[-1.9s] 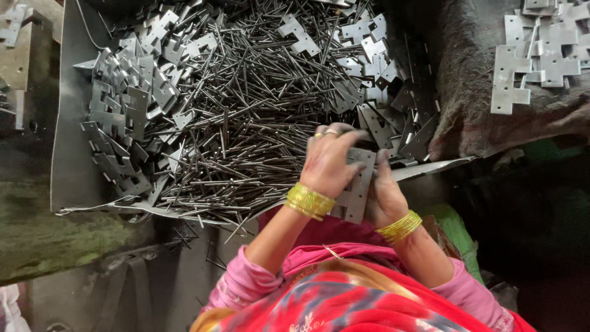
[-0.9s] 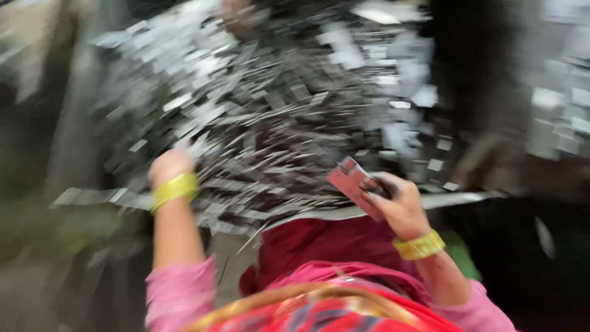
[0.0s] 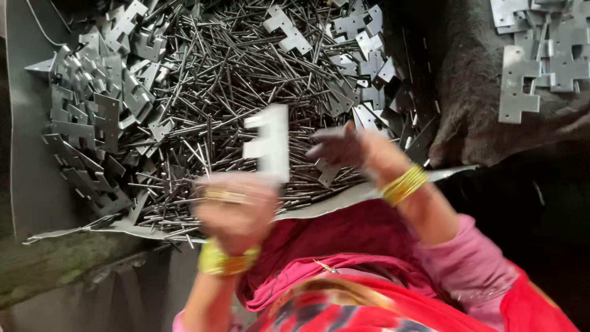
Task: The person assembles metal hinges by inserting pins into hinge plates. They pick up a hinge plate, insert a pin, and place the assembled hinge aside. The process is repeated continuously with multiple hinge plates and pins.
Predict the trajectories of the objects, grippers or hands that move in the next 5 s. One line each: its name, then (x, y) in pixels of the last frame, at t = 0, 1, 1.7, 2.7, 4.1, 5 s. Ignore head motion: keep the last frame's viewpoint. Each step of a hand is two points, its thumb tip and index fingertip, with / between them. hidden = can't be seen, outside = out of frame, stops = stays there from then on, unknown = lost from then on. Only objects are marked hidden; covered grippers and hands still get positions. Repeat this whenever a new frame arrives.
notched steel hinge plate: (270, 146) (336, 105) (417, 105) (341, 162) hidden hidden
notched steel hinge plate: (329, 170) (318, 179) (298, 195) (323, 177) hidden hidden
left hand: (269, 188)/(269, 184) (310, 171)/(309, 169) (292, 203)/(293, 188) (319, 161)/(305, 145) (299, 196)/(297, 186) (140, 126)/(137, 129)
right hand: (353, 124)/(321, 138) (332, 130)/(331, 128) (398, 105)/(398, 98) (338, 152)/(329, 148) (359, 125)/(366, 101) (300, 192)/(306, 176)

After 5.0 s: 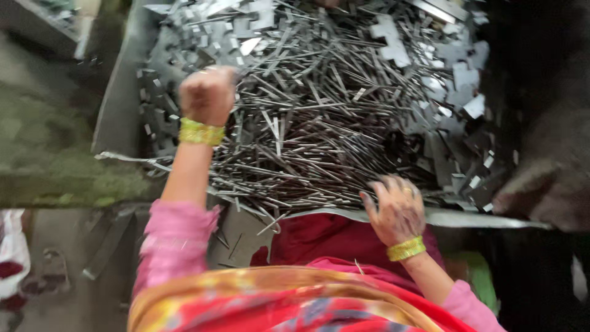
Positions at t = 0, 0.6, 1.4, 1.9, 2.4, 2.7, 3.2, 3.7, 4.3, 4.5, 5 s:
notched steel hinge plate: hidden (391, 124) outside (462, 228) (430, 225) (413, 211) (414, 204) (398, 181) (427, 176) outside hidden
notched steel hinge plate: hidden hidden hidden hidden (343, 209) (358, 209) (365, 167) (378, 193) (422, 176) (581, 63) hidden
steel hinge pin: hidden hidden outside (447, 225) (421, 224) (407, 211) (396, 198) (380, 180) hidden hidden hidden
left hand: (236, 78)/(232, 81) (357, 181)/(355, 173) (449, 185)/(461, 169) (434, 179)/(438, 172) (329, 213)/(331, 178) (342, 215)/(347, 183) (345, 178)/(343, 160) (380, 202)/(369, 181) (384, 195)/(380, 171) (373, 198)/(376, 186) (377, 190)/(381, 177)
right hand: (364, 192)/(374, 179) (392, 134)/(393, 128) outside (455, 223)/(445, 214) (425, 214)/(416, 203) (406, 209)/(397, 199) (412, 197)/(406, 184) (395, 176)/(386, 168) (448, 186)/(445, 172) (589, 81)/outside (440, 128)/(474, 104)

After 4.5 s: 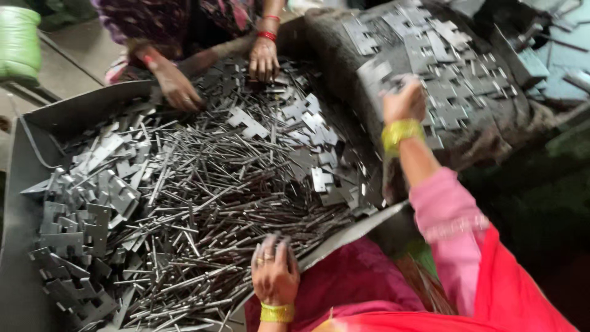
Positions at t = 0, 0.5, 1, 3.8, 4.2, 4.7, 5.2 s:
notched steel hinge plate: hidden hidden hidden hidden (167, 194) (164, 208) (164, 208)
left hand: (288, 250)/(285, 238) (289, 241)/(286, 228) (135, 243)/(130, 243) (91, 252)/(86, 246) (121, 216)/(109, 197) (86, 290)/(72, 306) (66, 307)/(66, 305)
right hand: (383, 94)/(396, 85) (313, 166)/(325, 139) (278, 229)/(281, 217) (313, 196)/(318, 193) (315, 198)/(319, 195) unknown

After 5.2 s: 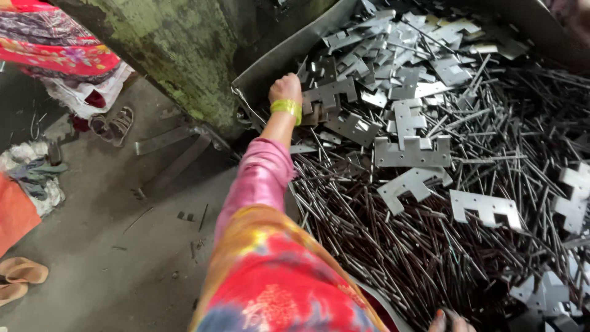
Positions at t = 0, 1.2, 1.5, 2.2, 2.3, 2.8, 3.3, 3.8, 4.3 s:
notched steel hinge plate: hidden hidden (396, 109) (413, 154) (413, 154) hidden hidden hidden hidden
left hand: (292, 86)/(292, 84) (306, 116)/(304, 116) (374, 110)/(377, 93) (296, 107)/(298, 100) (304, 108)/(303, 103) (322, 119)/(324, 96) (302, 138)/(317, 112) (323, 124)/(325, 118) (337, 121)/(337, 120)

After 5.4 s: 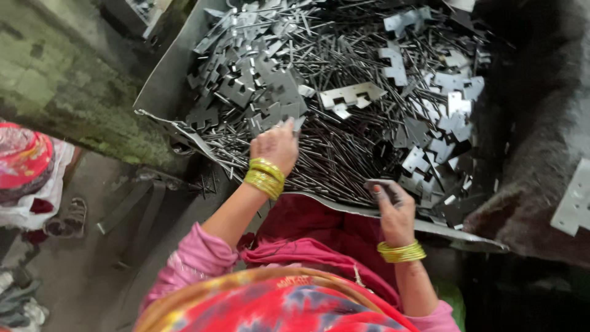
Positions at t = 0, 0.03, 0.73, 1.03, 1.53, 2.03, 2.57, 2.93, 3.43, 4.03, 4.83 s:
notched steel hinge plate: (293, 126) (292, 124) (411, 177) (427, 137) (460, 146) (503, 234) (446, 218) (431, 228) (410, 198) (394, 196) (578, 145)
steel hinge pin: hidden hidden hidden hidden (421, 142) (464, 232) (436, 207) (426, 218) (403, 193) (391, 191) hidden
notched steel hinge plate: hidden hidden hidden hidden hidden hidden (391, 171) (394, 176) (399, 167) (387, 187) (566, 140)
notched steel hinge plate: hidden hidden (302, 142) (302, 142) (302, 142) (302, 142) (302, 142) (302, 142) (302, 142) (302, 142) (295, 166)
left hand: (293, 129)/(287, 115) (292, 128)/(287, 115) (351, 219)/(371, 202) (309, 207)/(315, 193) (381, 181)/(382, 176) (412, 157)/(406, 147) (374, 172)/(372, 166) (376, 171)/(376, 166) (384, 168)/(385, 158) (373, 202)/(375, 194) (303, 144)/(280, 112)
right hand: (375, 186)/(370, 180) (381, 187)/(374, 181) (406, 183)/(407, 170) (403, 139)/(409, 136) (447, 159)/(450, 150) (512, 218)/(500, 210) (448, 205)/(443, 194) (425, 212)/(426, 199) (420, 189)/(406, 181) (410, 190)/(445, 172) (560, 171)/outside

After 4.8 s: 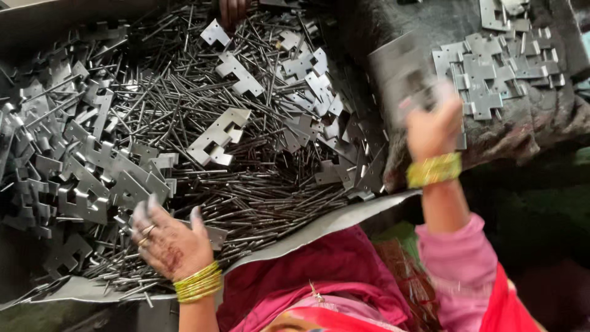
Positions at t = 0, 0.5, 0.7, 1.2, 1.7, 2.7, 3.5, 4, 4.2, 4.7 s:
notched steel hinge plate: (205, 235) (213, 236) (212, 238) (223, 237) (221, 234) (278, 129) (427, 171) (389, 209) (376, 192) (338, 182)
notched steel hinge plate: (439, 115) (439, 115) (439, 115) (447, 101) hidden hidden hidden hidden hidden hidden
steel hinge pin: hidden hidden hidden hidden hidden hidden (402, 183) (374, 216) (363, 198) (331, 187)
notched steel hinge plate: hidden hidden hidden hidden hidden hidden (306, 123) (313, 134) (299, 152) (274, 185)
left hand: (199, 209)/(150, 199) (187, 239)/(170, 223) (187, 245)/(176, 225) (198, 245)/(189, 229) (210, 243)/(204, 234) (276, 232)/(274, 224) (316, 133)/(312, 129) (297, 140)/(291, 121) (293, 169)/(281, 146) (277, 170)/(267, 145)
right hand: (408, 104)/(427, 91) (473, 37)/(496, 24) (451, 119)/(471, 110) (452, 132)/(462, 121) (478, 98)/(480, 97) (285, 135)/(288, 130) (428, 152)/(417, 150) (386, 194)/(379, 185) (374, 179)/(368, 169) (330, 171)/(321, 163)

